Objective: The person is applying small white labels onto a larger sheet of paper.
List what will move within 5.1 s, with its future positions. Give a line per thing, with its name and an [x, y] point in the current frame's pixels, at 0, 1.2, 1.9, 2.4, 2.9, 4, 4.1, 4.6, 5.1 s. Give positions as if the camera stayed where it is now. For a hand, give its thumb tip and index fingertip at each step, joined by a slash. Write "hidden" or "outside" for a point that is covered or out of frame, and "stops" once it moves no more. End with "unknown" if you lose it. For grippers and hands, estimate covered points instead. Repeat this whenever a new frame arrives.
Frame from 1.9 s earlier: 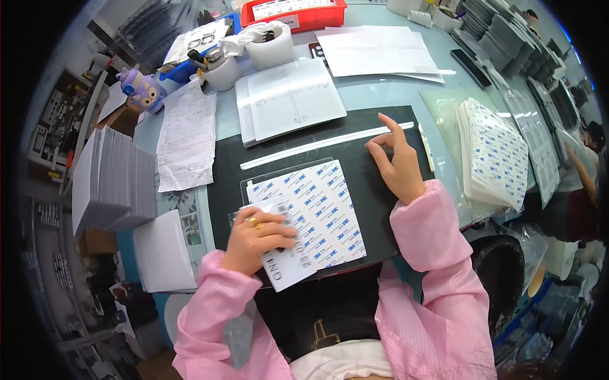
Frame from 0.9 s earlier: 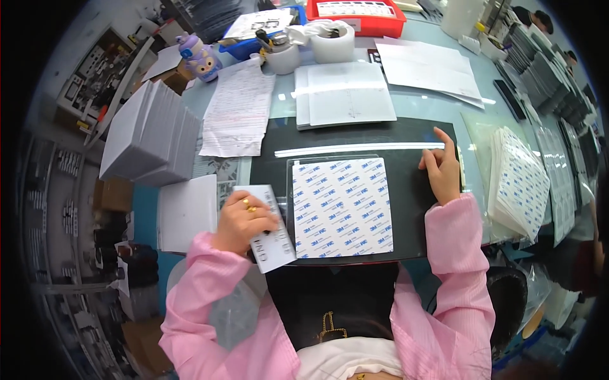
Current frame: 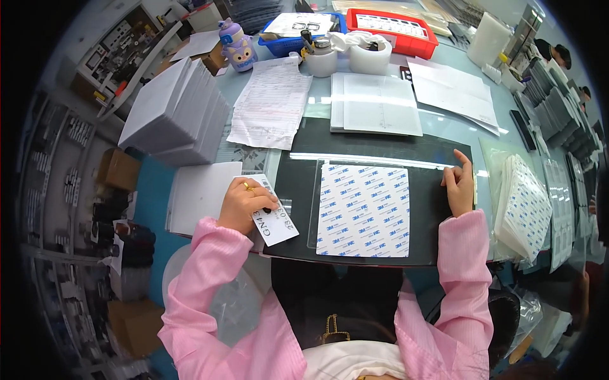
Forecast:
grid panel with 3M backing: [364, 211] [365, 228] [362, 226] [363, 228] [368, 230] [370, 232] [332, 211] [330, 224] [318, 215]
left hand: [271, 208]/[273, 207] [356, 265]/[372, 249] [353, 263]/[369, 254] [356, 263]/[368, 254] [363, 265]/[375, 254] [330, 273]/[334, 249] [291, 253]/[293, 230] [292, 242]/[297, 226] [276, 239]/[284, 224]
right hand: [447, 169]/[454, 151] [409, 169]/[412, 179] [420, 169]/[410, 187] [414, 185]/[415, 194] [413, 189]/[405, 187] [435, 166]/[405, 176] [426, 175]/[399, 181] [397, 212]/[375, 199] [398, 212]/[379, 205]

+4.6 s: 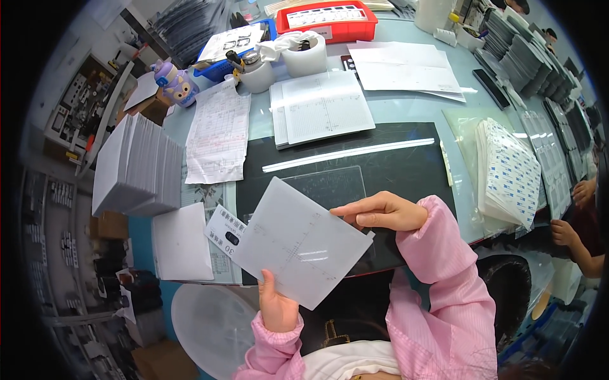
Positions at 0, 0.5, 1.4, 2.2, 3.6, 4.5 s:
grid panel with 3M backing: [301, 242] [283, 239] [339, 259] [336, 251] [342, 245] [337, 246]
left hand: [265, 270]/[268, 252] [249, 270]/[256, 252] [335, 293]/[349, 283] [353, 284]/[363, 271] [354, 287]/[359, 278] [355, 281]/[365, 268]
right hand: [357, 222]/[333, 213] [358, 223]/[337, 219] [354, 192]/[348, 199] [312, 201]/[314, 197] [326, 269]/[312, 250] [317, 206]/[314, 197]

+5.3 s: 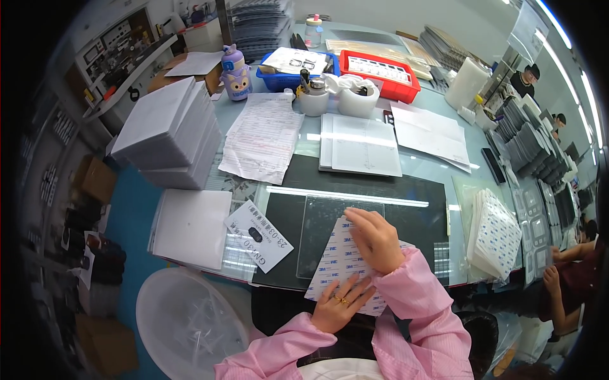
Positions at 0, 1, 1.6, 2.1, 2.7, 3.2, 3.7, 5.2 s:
grid panel with 3M backing: [354, 264] [325, 186] [363, 148] [354, 142] stops
white grid panel: hidden hidden hidden hidden hidden [154, 109] [151, 112] [155, 122]
left hand: [356, 298]/[371, 289] [320, 238]/[320, 215] [339, 178]/[319, 152] [330, 168]/[319, 150] [330, 171]/[319, 154] [283, 137]/[279, 114] [168, 133]/[162, 131] [166, 150]/[178, 127]
right hand: [351, 232]/[348, 214] [351, 225]/[358, 196] [389, 165]/[401, 152] [375, 175]/[387, 155] [377, 176]/[389, 158] [391, 175]/[402, 159] [395, 182]/[400, 167] [390, 188]/[396, 171]

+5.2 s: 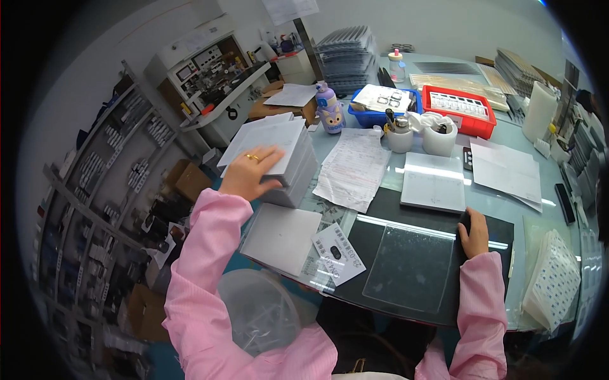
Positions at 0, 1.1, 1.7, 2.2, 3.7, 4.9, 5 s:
white grid panel: [261, 148] [410, 270] [411, 270] [413, 272] [426, 253] stops
left hand: [268, 170]/[280, 155] [360, 291]/[362, 272] [365, 297]/[368, 276] [365, 297]/[369, 281] [375, 275]/[380, 284] [392, 264]/[404, 268] [393, 264]/[402, 268]
right hand: [462, 225]/[469, 209] [443, 238]/[438, 242] [447, 236]/[441, 241] [449, 236]/[444, 242] [459, 224]/[452, 227] [441, 234]/[432, 237] [444, 234]/[440, 229]

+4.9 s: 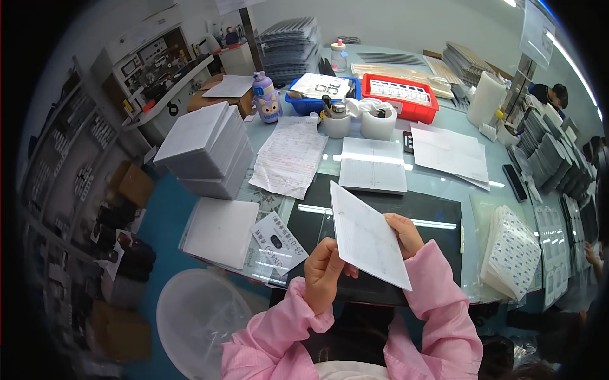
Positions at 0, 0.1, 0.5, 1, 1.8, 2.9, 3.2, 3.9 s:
white grid panel: [369, 236] [365, 235] [368, 235] [336, 248] [357, 219] [439, 262] [427, 268] [385, 235]
clear protective film: hidden hidden hidden [345, 234] [322, 216] [228, 334] hidden hidden
left hand: [335, 249]/[348, 252] [335, 248]/[346, 252] [369, 245]/[366, 250] [373, 248]/[369, 255] [355, 248]/[348, 270] [222, 322]/[223, 329] [347, 315]/[357, 313] [349, 263]/[348, 250]
right hand: [385, 216]/[376, 219] [388, 216]/[383, 211] [376, 234]/[368, 221] [346, 184]/[366, 201] [349, 155]/[375, 172] [451, 186]/[433, 212] [447, 192]/[431, 217] [439, 186]/[408, 184]

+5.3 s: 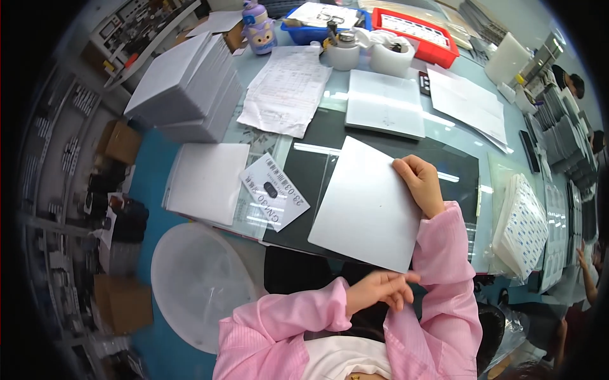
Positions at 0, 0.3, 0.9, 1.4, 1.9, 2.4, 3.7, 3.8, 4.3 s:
3M adhesive sheet: hidden hidden hidden [531, 228] [530, 228] [428, 253] [355, 277] [354, 277] [363, 271]
left hand: [404, 280]/[417, 278] [376, 281]/[384, 262] [370, 274]/[385, 248] [364, 279]/[386, 257] [369, 279]/[392, 257] [355, 238]/[361, 216] [347, 229]/[349, 235] [350, 228]/[352, 235] [379, 237]/[380, 251]
right hand: [395, 162]/[398, 170] [382, 170]/[394, 169] [382, 168]/[395, 160] [481, 174]/[491, 170] [553, 238]/[554, 249] [459, 210]/[455, 206] [379, 254]/[379, 237] [378, 255]/[380, 240] [396, 264]/[396, 246]

